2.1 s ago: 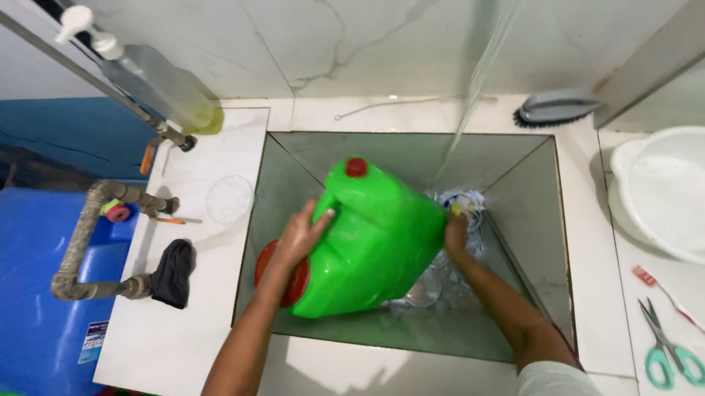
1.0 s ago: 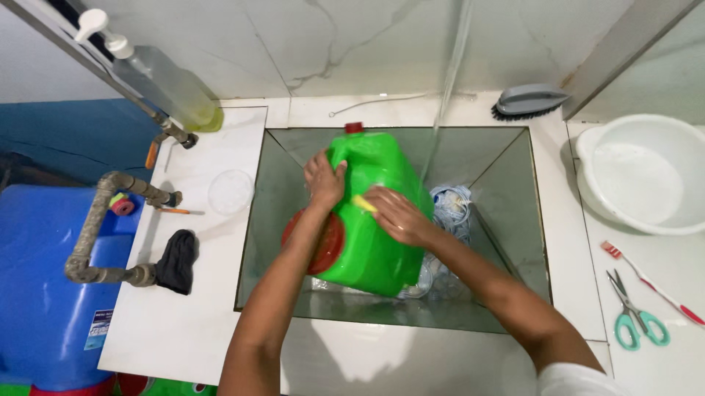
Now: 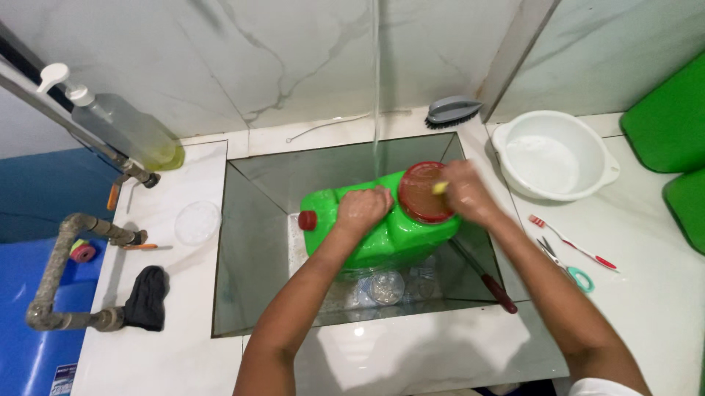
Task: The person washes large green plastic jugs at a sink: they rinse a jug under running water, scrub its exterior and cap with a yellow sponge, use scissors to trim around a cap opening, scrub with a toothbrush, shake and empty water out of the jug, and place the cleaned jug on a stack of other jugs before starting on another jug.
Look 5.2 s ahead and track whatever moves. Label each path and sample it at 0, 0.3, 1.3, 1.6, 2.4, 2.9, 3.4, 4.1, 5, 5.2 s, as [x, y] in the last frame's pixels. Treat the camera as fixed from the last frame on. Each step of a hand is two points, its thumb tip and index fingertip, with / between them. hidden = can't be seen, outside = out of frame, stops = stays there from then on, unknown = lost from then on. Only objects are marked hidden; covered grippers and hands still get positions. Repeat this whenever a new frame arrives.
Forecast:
green plastic jug: [380, 229] [370, 224] [369, 222] [388, 216] [363, 222] [350, 231] [380, 216] [386, 226] [378, 235] [384, 237]
large red jug cap: [427, 191] [407, 179] [391, 160] [417, 166] [380, 161] [342, 170] [407, 156] [430, 182] [402, 139] [351, 159]
yellow sponge: [441, 188] [528, 162] stops
left hand: [392, 192]/[379, 200] [374, 189]/[360, 199] [360, 184]/[354, 174] [389, 177]/[389, 166] [353, 189]/[342, 178] [321, 197]/[313, 201] [390, 180]/[374, 167] [387, 201]/[382, 191] [363, 223]/[361, 214] [374, 233]/[373, 224]
right hand: [452, 180]/[443, 176] [478, 121]/[475, 111] [372, 117]/[362, 130] [382, 121]/[365, 127] [377, 123]/[370, 134] [373, 124]/[368, 132] [372, 93]/[375, 96] [392, 169]/[405, 181] [432, 119]/[412, 110] [382, 143]/[383, 125]

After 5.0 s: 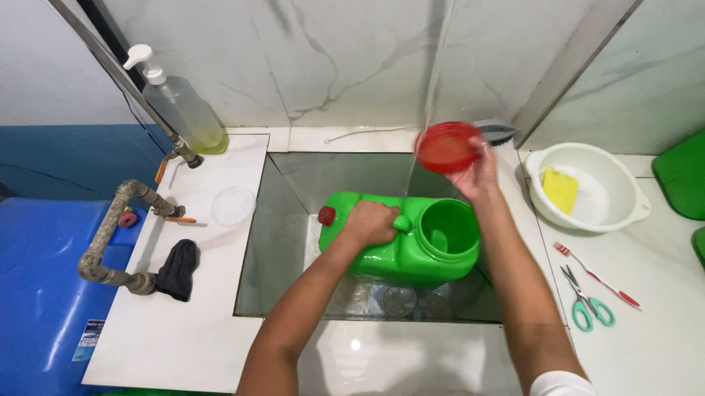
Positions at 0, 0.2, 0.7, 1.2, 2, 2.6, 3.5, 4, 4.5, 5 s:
green plastic jug: [402, 242] [408, 245] [414, 247] [415, 236] [400, 239] [402, 229] [385, 235] [373, 235] [390, 230] [401, 234]
large red jug cap: [448, 147] [394, 162] [405, 158] [406, 147] [395, 173] [387, 160] [571, 278] stops
red and white toothbrush: [596, 276] [596, 276] [596, 276] [596, 276] [596, 276] [596, 276] [596, 276] [596, 276] [596, 276] [618, 278]
left hand: [389, 229]/[388, 220] [398, 239]/[399, 231] [407, 241]/[406, 233] [410, 225]/[409, 211] [408, 227]/[389, 213] [414, 200]/[407, 174] [390, 199]/[374, 191] [359, 203]/[352, 202] [399, 199]/[383, 195] [406, 215]/[389, 205]
right hand: [472, 136]/[451, 127] [418, 155]/[420, 138] [430, 135]/[423, 142] [429, 132]/[425, 128] [421, 153]/[414, 154] [384, 149]/[386, 125] [408, 144]/[400, 150] [411, 140]/[403, 149] [450, 159]/[444, 158] [610, 285]/[615, 281]

